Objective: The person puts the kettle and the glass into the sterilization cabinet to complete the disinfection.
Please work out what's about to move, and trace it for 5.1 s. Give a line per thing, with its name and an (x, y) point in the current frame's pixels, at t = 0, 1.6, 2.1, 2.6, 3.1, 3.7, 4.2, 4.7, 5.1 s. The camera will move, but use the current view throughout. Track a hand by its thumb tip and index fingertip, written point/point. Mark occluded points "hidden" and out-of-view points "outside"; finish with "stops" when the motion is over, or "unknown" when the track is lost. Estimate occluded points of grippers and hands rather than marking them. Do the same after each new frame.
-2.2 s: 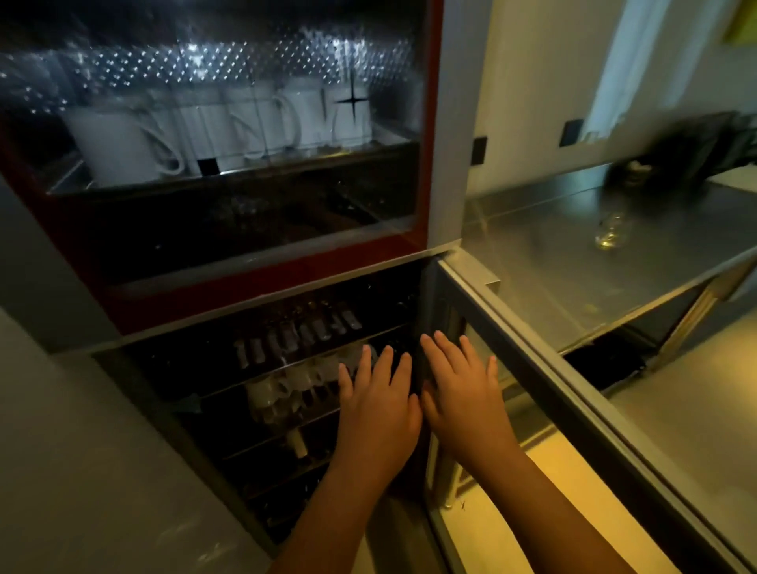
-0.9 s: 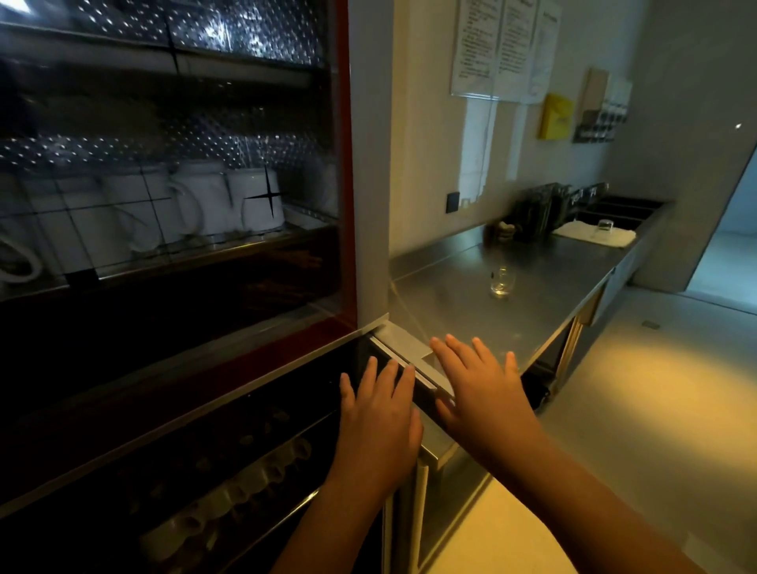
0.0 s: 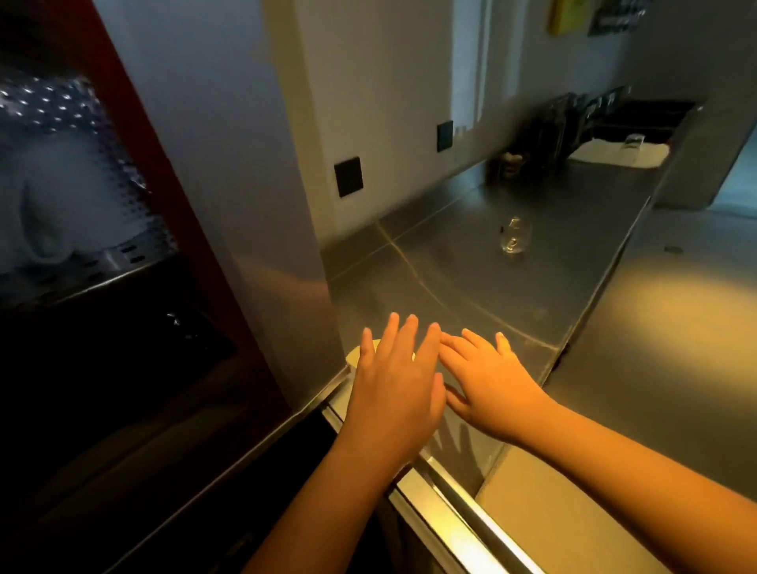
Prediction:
round white kettle lid: (358, 359) (358, 359) (380, 352) (402, 345) (458, 338) (507, 351) outside outside outside
left hand: (439, 357)/(437, 302) (413, 337)/(405, 287) (416, 339)/(406, 289) (416, 336)/(406, 293) (423, 334)/(417, 289) (434, 368)/(436, 309) outside/(253, 544) outside outside
right hand: (432, 378)/(421, 327) (367, 370)/(361, 355) unknown

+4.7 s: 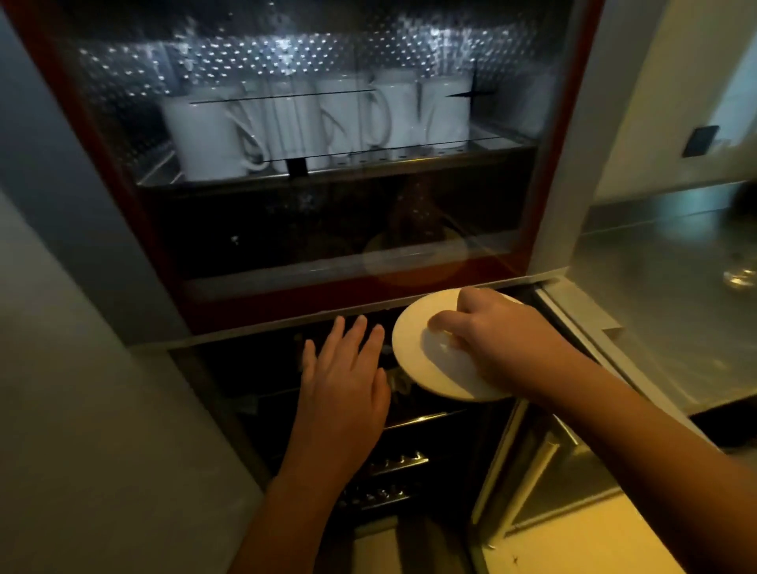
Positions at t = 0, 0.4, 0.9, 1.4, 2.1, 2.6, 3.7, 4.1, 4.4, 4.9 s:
round white kettle lid: (461, 344) (408, 367) (382, 405) (370, 445) (371, 491) (374, 497) (388, 472) (385, 458) (383, 450) (384, 451)
left hand: (380, 366)/(376, 330) (341, 387)/(333, 358) (343, 410)/(335, 387) (352, 433)/(345, 413) (354, 463)/(348, 438) (358, 472)/(353, 449) (375, 476)/(371, 456) stops
right hand: (441, 348)/(412, 307) (388, 366)/(364, 337) (384, 433)/(363, 387) (380, 454)/(364, 418) (405, 499)/(382, 453) (385, 509)/(378, 479) (400, 455)/(392, 443) (394, 440)/(386, 430) (390, 432)/(381, 421) (387, 434)/(379, 421)

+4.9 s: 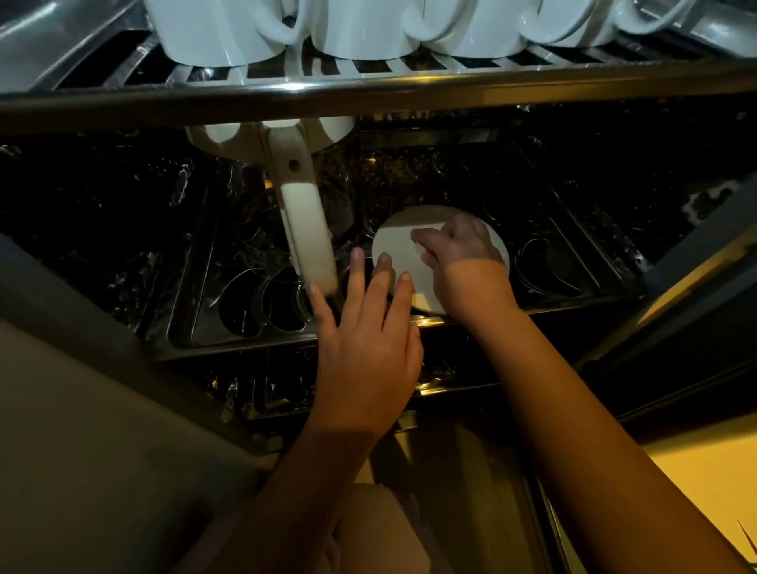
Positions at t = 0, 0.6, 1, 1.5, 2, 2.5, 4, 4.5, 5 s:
round white kettle lid: (440, 259) (441, 265) (441, 250) (455, 250) stops
lower glass-panel door of the sterilization cabinet: (692, 385) (692, 385) (692, 385) (692, 385) (692, 385) (692, 385) (692, 385) (692, 385) outside
left hand: (408, 318)/(397, 274) (407, 324)/(394, 280) (418, 327)/(402, 284) (431, 308)/(412, 270) (429, 305)/(410, 263) (483, 267)/(433, 230) unknown
right hand: (434, 249)/(416, 220) (439, 260)/(423, 231) (429, 259)/(421, 218) (414, 267)/(418, 221) (418, 268)/(420, 218) (476, 267)/(472, 226) unknown

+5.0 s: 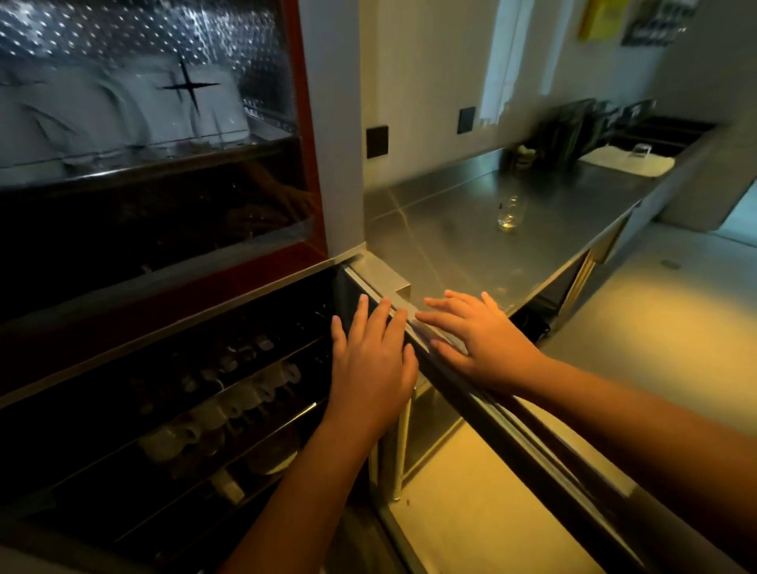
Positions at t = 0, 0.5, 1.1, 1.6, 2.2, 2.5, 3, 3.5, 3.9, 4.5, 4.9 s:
lower glass-panel door of the sterilization cabinet: (497, 473) (503, 489) (500, 511) (473, 500) (431, 514) (382, 511) (303, 571) (275, 541) (276, 512) (269, 490) (267, 471)
left hand: (411, 333)/(402, 290) (422, 351)/(413, 306) (405, 395)/(390, 341) (392, 421)/(366, 360) (335, 483)/(299, 417) (295, 507)/(256, 440) outside/(35, 515) outside/(11, 535) outside outside outside
right hand: (425, 335)/(408, 306) (434, 346)/(408, 324) (418, 357)/(390, 336) (400, 363)/(372, 338) (351, 383)/(329, 344) (311, 386)/(290, 352) (207, 410)/(188, 368) (132, 561)/(119, 488) outside/(76, 548) outside outside

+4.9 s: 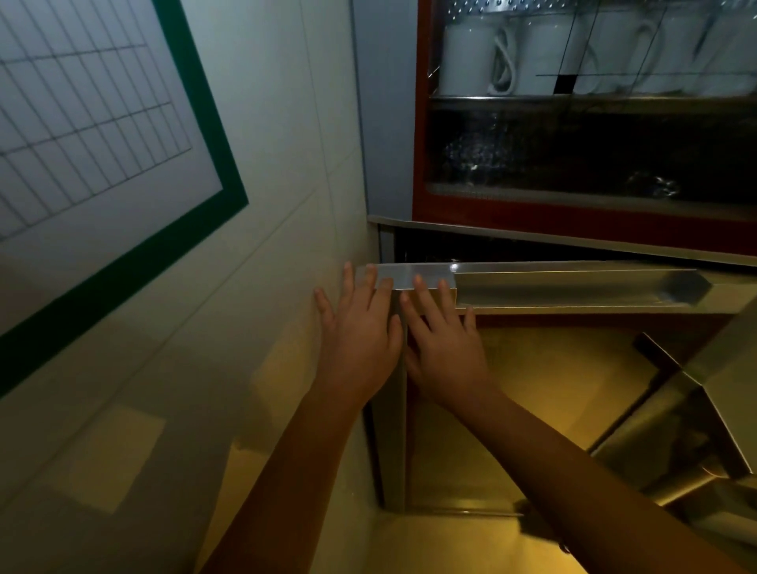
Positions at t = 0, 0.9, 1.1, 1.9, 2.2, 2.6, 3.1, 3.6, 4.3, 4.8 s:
lower glass-panel door of the sterilization cabinet: (538, 396) (531, 377) (533, 374) (509, 368) (509, 368) (509, 368) (509, 368) (509, 368) hidden hidden
left hand: (396, 303)/(385, 261) (396, 290)/(388, 254) (400, 297)/(393, 256) (495, 331)/(491, 284) (562, 351)/(563, 302) (644, 380)/(646, 332) outside outside unknown
right hand: (400, 344)/(404, 287) (386, 291)/(411, 238) (397, 285)/(409, 239) (509, 340)/(519, 294) (570, 363)/(584, 318) (636, 411)/(663, 368) outside outside unknown

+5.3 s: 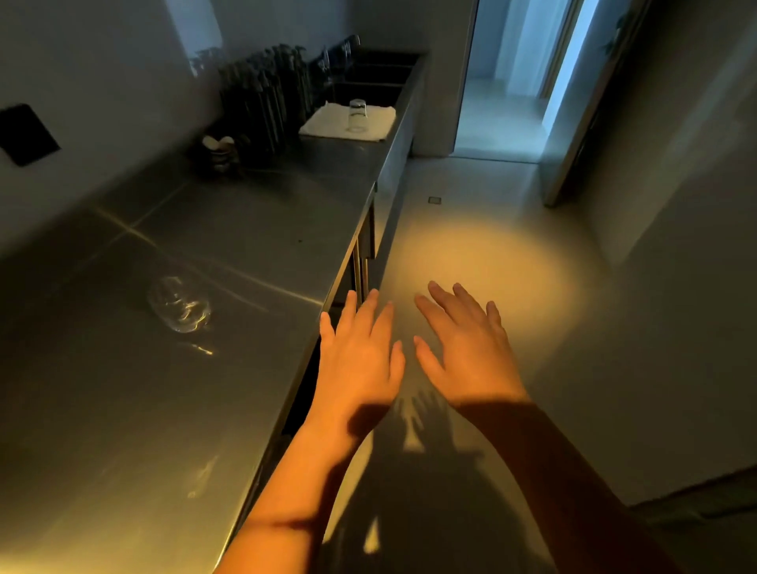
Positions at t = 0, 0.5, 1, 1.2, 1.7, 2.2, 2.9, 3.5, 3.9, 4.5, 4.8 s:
left hand: (400, 331)/(391, 285) (449, 207)/(439, 177) (478, 168)/(467, 157) (462, 144)/(453, 131) (419, 110)/(413, 110) (411, 97)/(405, 89) (390, 99)/(381, 92) (357, 102)/(348, 101) (350, 98)/(339, 90) (352, 97)/(341, 89) (357, 96)/(345, 89)
right hand: (413, 325)/(414, 275) (456, 224)/(460, 208) (480, 173)/(484, 161) (466, 153)/(470, 143) (426, 112)/(429, 105) (419, 95)/(419, 85) (396, 83)/(391, 74) (360, 92)/(354, 83) (352, 99)/(343, 93) (356, 114)/(349, 112) (360, 115)/(351, 108)

